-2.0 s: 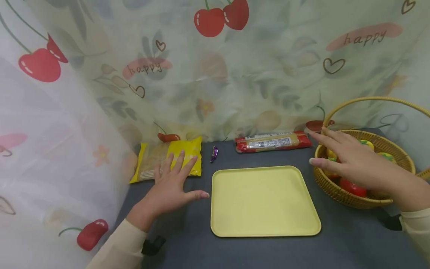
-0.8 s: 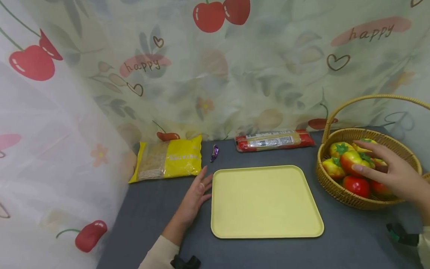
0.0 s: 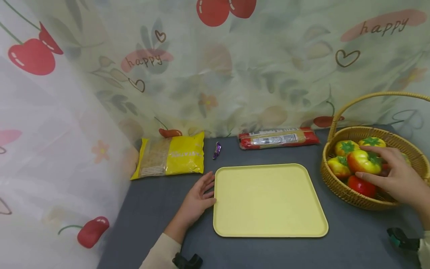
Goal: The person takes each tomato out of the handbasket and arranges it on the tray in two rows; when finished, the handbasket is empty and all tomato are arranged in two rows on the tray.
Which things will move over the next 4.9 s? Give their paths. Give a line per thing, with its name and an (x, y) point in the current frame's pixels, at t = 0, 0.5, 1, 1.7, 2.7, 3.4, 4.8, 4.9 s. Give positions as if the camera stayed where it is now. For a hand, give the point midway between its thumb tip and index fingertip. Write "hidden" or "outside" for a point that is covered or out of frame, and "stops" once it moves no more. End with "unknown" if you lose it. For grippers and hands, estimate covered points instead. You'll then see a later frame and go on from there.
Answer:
yellow-red tomato: (363, 162) (361, 161) (332, 162) (288, 175) (249, 179) (232, 179) (223, 179) (223, 179)
right hand: (352, 159) (347, 158) (324, 161) (281, 174) (247, 177) (229, 176) (232, 173) (236, 172)

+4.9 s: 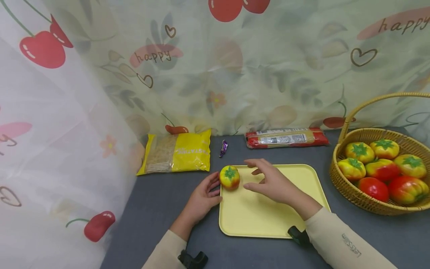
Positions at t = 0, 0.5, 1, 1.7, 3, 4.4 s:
yellow-red tomato: (351, 169) (351, 169) (351, 169) (351, 169) (351, 169) (353, 160)
right hand: (243, 172) (268, 168) (294, 154) (334, 141) (343, 152) (344, 153)

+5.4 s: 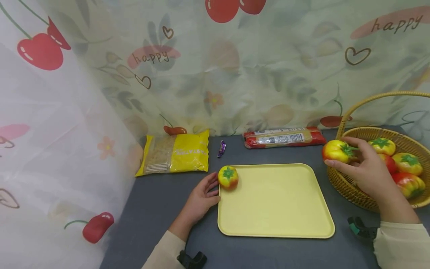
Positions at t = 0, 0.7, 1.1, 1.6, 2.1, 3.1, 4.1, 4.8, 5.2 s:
yellow-red tomato: (338, 152) (304, 163) (289, 169) (273, 170) (258, 176) (248, 173) stops
right hand: (330, 149) (296, 160) (281, 166) (265, 168) (251, 173) (242, 170) (256, 162) (297, 154) (326, 153)

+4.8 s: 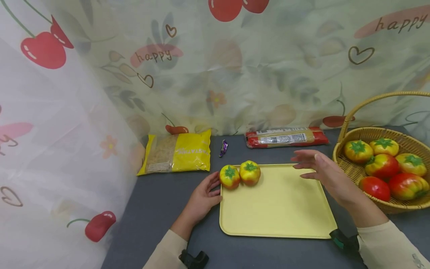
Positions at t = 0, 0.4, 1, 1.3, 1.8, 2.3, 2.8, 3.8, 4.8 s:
yellow-red tomato: (375, 188) (375, 188) (375, 188) (375, 188) (375, 188) (367, 184) (364, 181) (370, 170) (342, 166)
right hand: (299, 154) (329, 152) (365, 151) (381, 150) (375, 157) (353, 168) (352, 174) (359, 164) (335, 164)

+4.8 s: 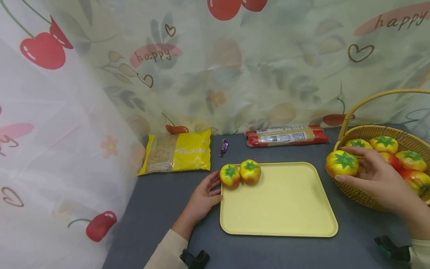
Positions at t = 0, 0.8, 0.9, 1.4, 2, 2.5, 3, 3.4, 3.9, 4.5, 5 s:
yellow-red tomato: (342, 164) (295, 172) (291, 172) (281, 168) (275, 169) stops
right hand: (335, 162) (291, 169) (287, 169) (278, 166) (271, 165) (269, 165) (271, 164) (280, 156) (300, 144) (334, 133) (360, 123)

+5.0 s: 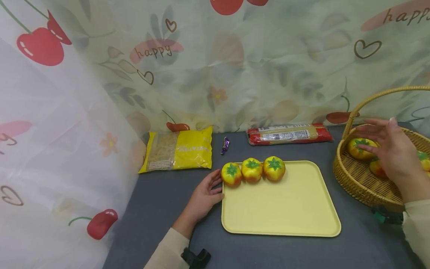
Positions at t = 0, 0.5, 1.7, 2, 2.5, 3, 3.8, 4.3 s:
yellow-red tomato: (379, 167) (379, 167) (379, 167) (373, 170) (368, 180) (364, 175) (364, 161) (360, 160)
right hand: (365, 122) (382, 121) (372, 136) (361, 145) (340, 161) (341, 158) (354, 151) (343, 154)

